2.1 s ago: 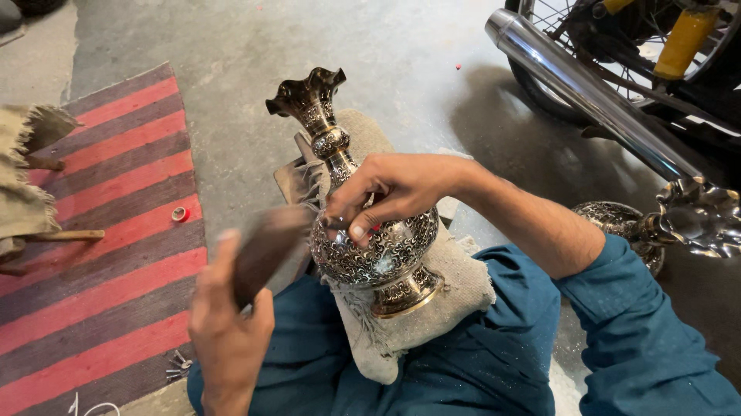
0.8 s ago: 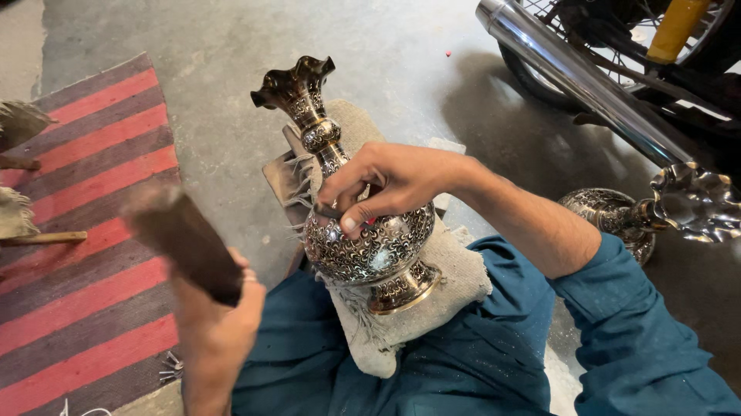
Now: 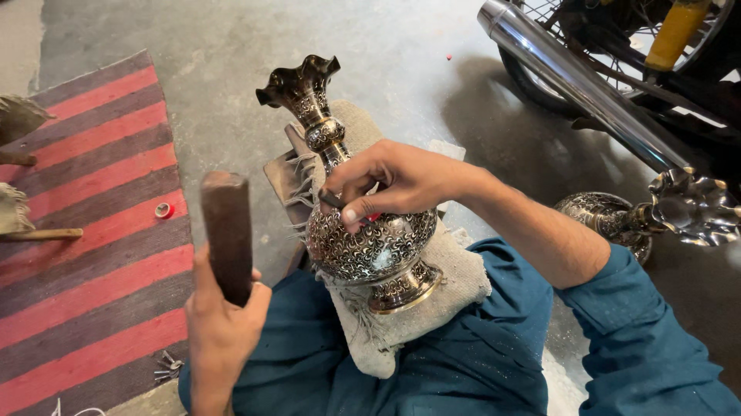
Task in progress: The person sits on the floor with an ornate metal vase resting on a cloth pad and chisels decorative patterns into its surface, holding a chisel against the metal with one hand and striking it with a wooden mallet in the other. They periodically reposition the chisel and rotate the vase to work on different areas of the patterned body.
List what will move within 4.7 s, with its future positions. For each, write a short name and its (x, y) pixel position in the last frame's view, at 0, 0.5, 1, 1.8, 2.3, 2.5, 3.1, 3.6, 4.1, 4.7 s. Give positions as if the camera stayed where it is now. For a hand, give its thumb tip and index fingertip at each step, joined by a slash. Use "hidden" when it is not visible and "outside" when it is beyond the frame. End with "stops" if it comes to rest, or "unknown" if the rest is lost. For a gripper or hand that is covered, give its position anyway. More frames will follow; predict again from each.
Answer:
dark wooden mallet stick: (232, 257) (244, 243) (246, 238) (340, 374) hidden hidden hidden (358, 381) (282, 312) (250, 188)
small metal chisel: (336, 202) (336, 207) (336, 207) (478, 175) (487, 260) (507, 270) (538, 263) (396, 231) (370, 203) (366, 205)
left hand: (257, 278)/(219, 233) (262, 274)/(233, 222) (248, 268)/(226, 208) (352, 397)/(340, 343) (422, 317)/(437, 296) (438, 293)/(451, 270) (440, 304)/(447, 294) (365, 389)/(360, 357) (310, 337)/(295, 307) (225, 228)/(231, 158)
right hand: (348, 221)/(321, 203) (348, 224)/(328, 211) (347, 224)/(327, 212) (478, 174)/(472, 165) (485, 244)/(483, 253) (495, 255)/(506, 273) (527, 265)/(527, 253) (395, 239)/(393, 212) (360, 220)/(362, 197) (358, 219)/(360, 197)

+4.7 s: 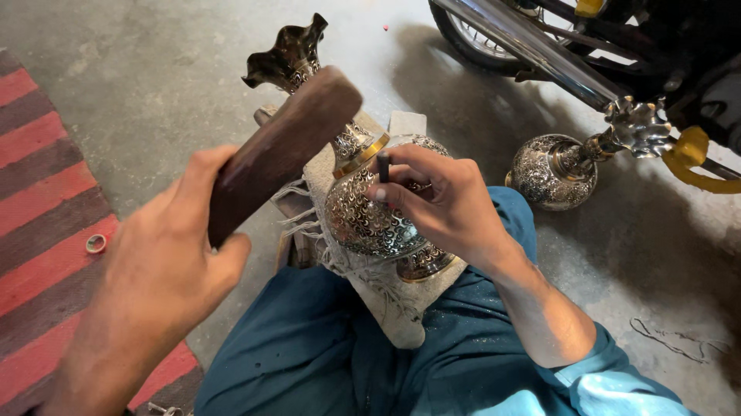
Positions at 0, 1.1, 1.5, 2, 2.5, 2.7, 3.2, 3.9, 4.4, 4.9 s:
dark wooden mallet stick: (252, 183) (236, 177) (261, 184) (250, 179) (248, 176) (251, 174) (244, 188) (260, 244) (265, 230) (231, 226)
small metal chisel: (383, 177) (380, 175) (379, 178) (378, 180) (377, 179) (376, 179) (380, 176) (354, 189) stops
left hand: (232, 234)/(224, 151) (226, 204)/(246, 129) (239, 206)/(243, 130) (236, 202)/(245, 126) (236, 197)/(247, 124) (241, 197)/(251, 128) (230, 212)/(240, 150) (287, 279)/(254, 234) (273, 262)/(235, 197) (267, 250)/(241, 191)
right hand: (379, 193)/(374, 170) (376, 196)/(369, 168) (372, 198)/(367, 173) (373, 200)/(367, 173) (375, 201)/(367, 176) (375, 201)/(365, 173) (380, 195)/(368, 169) (367, 214)/(350, 191) stops

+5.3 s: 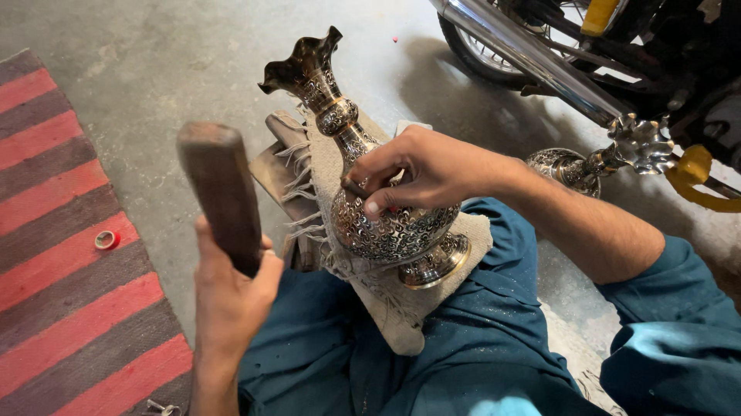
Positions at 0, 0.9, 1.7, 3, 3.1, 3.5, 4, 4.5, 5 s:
dark wooden mallet stick: (234, 220) (236, 212) (269, 219) (273, 233) (253, 228) (266, 235) (347, 358) (375, 332) (370, 347)
small metal chisel: (358, 191) (359, 190) (358, 191) (359, 192) (358, 192) (363, 187) (488, 167) (459, 204) (466, 201)
left hand: (276, 252)/(243, 203) (275, 246)/(246, 190) (274, 241)/(244, 182) (269, 261)/(244, 210) (269, 258)/(235, 194) (259, 268)/(248, 202) (361, 375)/(335, 331) (443, 306)/(455, 271) (444, 276)/(444, 265)
right hand: (367, 216)/(354, 196) (369, 216)/(366, 203) (368, 213)/(361, 203) (367, 215)/(349, 191) (366, 215)/(351, 195) (372, 197)/(350, 186) (485, 164)/(480, 156) (451, 193)/(446, 189) (455, 190)/(452, 181)

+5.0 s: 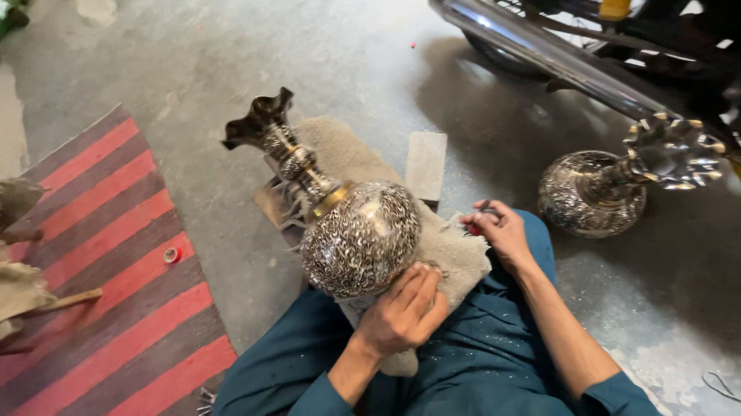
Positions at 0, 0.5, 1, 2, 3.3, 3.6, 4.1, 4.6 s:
dark wooden mallet stick: (365, 365) (373, 372) (379, 378) (215, 219) (227, 199) (220, 206) (348, 370) hidden
small metal chisel: (480, 215) (473, 209) (379, 218) (373, 213) (366, 214) (373, 211) (520, 203) (486, 221)
left hand: (436, 301)/(436, 289) (447, 310)/(451, 292) (396, 395)/(376, 356) (228, 222)/(249, 164) (234, 199)/(256, 156) (222, 224)/(238, 167) (360, 389)/(347, 335) (418, 338)/(421, 309)
right hand: (467, 203)/(466, 194) (465, 213)/(465, 192) (373, 234)/(370, 207) (365, 227)/(364, 197) (359, 231)/(356, 207) (371, 221)/(368, 198) (515, 204)/(514, 191) (475, 206)/(479, 213)

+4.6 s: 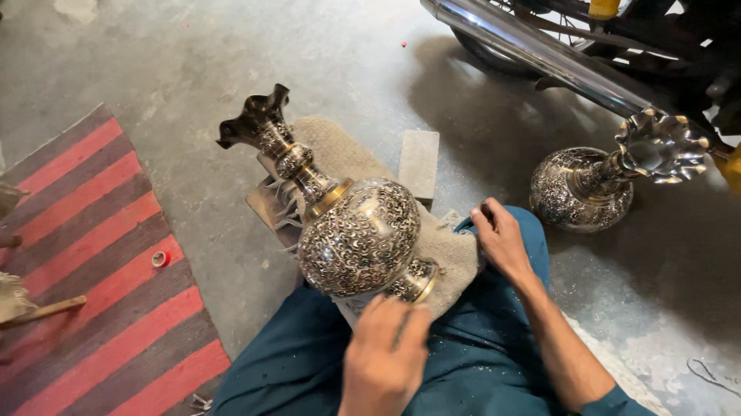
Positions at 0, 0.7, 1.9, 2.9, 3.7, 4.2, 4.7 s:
dark wooden mallet stick: hidden hidden (377, 386) (235, 212) (248, 189) (230, 203) (227, 197)
small metal chisel: (480, 217) (532, 261) (384, 219) (373, 214) stops
left hand: (418, 335)/(420, 306) (441, 296)/(441, 282) (386, 409)/(371, 370) (217, 257)/(220, 181) (235, 231)/(237, 146) (226, 225)/(244, 159) (220, 198)/(242, 160)
right hand: (470, 203)/(474, 210) (516, 257)/(528, 261) (378, 238)/(371, 215) (364, 232)/(363, 201) stops

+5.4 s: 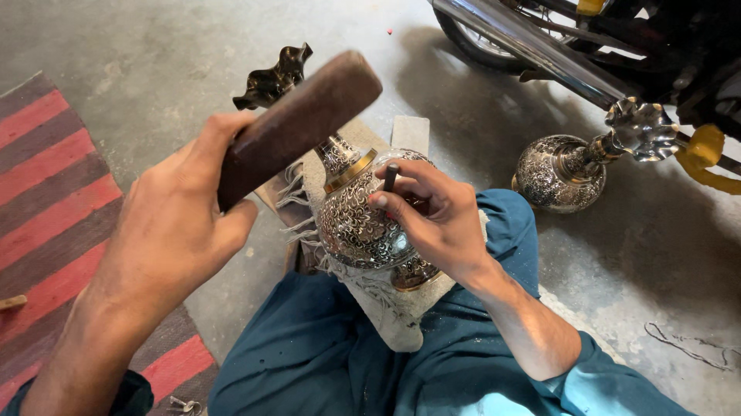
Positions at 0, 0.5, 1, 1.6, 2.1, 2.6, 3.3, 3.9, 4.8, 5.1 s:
dark wooden mallet stick: (255, 159) (257, 175) (247, 171) (236, 155) (276, 160) (231, 187) (372, 345) (371, 315) (379, 335) (363, 361)
small metal chisel: (389, 183) (388, 183) (386, 185) (395, 184) (401, 188) (416, 168) (487, 175) (493, 189) (429, 194) (397, 182)
left hand: (243, 198)/(249, 116) (246, 207)/(274, 134) (241, 179)/(269, 127) (223, 187)/(242, 112) (261, 205)/(275, 107) (218, 215)/(247, 140) (390, 352)/(356, 319) (444, 252)/(445, 229) (382, 326)/(371, 311) (384, 363)/(351, 340)
right hand: (378, 200)/(379, 170) (378, 201)/(378, 169) (379, 202)/(375, 170) (387, 201)/(384, 174) (391, 203)/(392, 176) (409, 174)/(407, 157) (479, 179)/(482, 168) (486, 196)/(486, 181) (425, 209)/(420, 189) (393, 197)/(386, 172)

